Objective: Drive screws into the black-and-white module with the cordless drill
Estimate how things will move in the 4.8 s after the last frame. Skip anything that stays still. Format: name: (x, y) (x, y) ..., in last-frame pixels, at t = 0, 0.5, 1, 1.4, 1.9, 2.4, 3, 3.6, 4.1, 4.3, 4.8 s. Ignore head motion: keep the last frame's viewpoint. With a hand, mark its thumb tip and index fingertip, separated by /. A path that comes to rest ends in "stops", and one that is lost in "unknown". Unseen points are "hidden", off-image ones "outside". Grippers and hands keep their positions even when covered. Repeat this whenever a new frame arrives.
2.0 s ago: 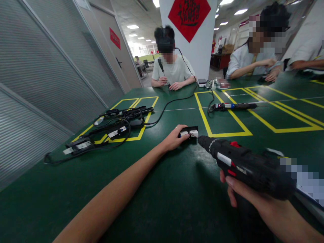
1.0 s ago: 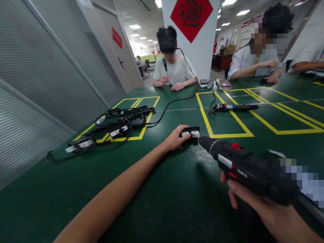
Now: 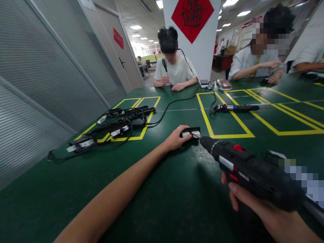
right hand: (233, 183)/(228, 186) (232, 182)/(229, 186) (232, 183)/(227, 186) (232, 182)/(229, 186) (232, 183)/(228, 188) (231, 182)/(234, 200) (233, 185)/(237, 205) (232, 184)/(237, 206) (233, 183)/(235, 205) (234, 184)/(239, 207) (233, 183)/(234, 202)

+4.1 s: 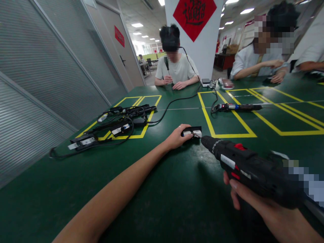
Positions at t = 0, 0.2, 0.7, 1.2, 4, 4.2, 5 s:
black and red cordless drill: (255, 178) (256, 178) (256, 178) (258, 185) (254, 182) stops
right hand: (233, 182)/(236, 204) (234, 183)/(239, 206) (234, 182)/(235, 201) (232, 188)/(230, 197) (226, 181)/(223, 192) (229, 180)/(230, 200) (229, 183)/(238, 214)

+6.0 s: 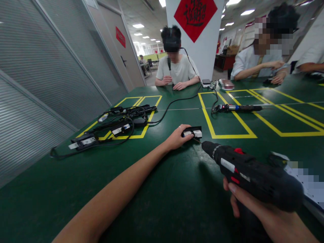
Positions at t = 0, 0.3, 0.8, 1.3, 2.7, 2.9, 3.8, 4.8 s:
black and red cordless drill: (254, 182) (254, 182) (254, 182) (254, 182) hidden (218, 165) (217, 181) (217, 181)
left hand: (193, 136)/(193, 128) (193, 136)/(192, 127) (192, 135)/(192, 127) (193, 136)/(192, 127) (196, 142)/(196, 128) (195, 142)/(196, 131) (192, 140)/(195, 132) (177, 134)/(174, 124)
right hand: (231, 180)/(231, 208) (230, 180)/(231, 204) (230, 183)/(232, 205) (227, 181)/(240, 217) unknown

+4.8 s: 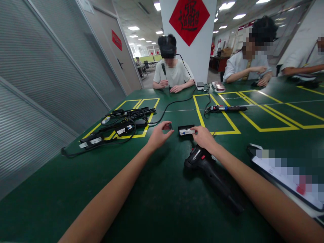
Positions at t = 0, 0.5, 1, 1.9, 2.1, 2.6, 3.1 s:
small black part: (170, 126) hidden hidden hidden (113, 151) stops
left hand: (174, 132)/(171, 124) (144, 141)/(146, 137) (125, 149)/(125, 147) (134, 139)/(135, 136) (166, 138)/(168, 133) (182, 133)/(186, 128) (186, 137)/(185, 125)

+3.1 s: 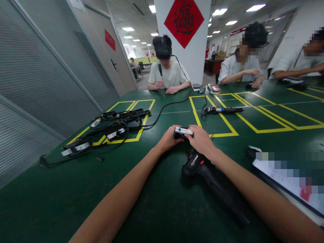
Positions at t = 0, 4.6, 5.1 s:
black-and-white module: (183, 132) (58, 180) (58, 183)
left hand: (183, 140)/(182, 128) (67, 183)/(53, 182) unknown
right hand: (186, 134)/(186, 129) (117, 184)/(118, 174) (138, 172)/(138, 164)

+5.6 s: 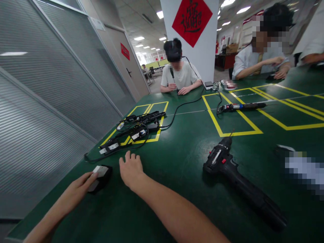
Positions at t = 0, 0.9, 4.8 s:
black-and-white module: (100, 178) (90, 182) (98, 179)
left hand: (96, 174)/(97, 173) (86, 176)/(90, 174) unknown
right hand: (122, 167)/(122, 159) (95, 181)/(94, 173) (97, 177)/(102, 171)

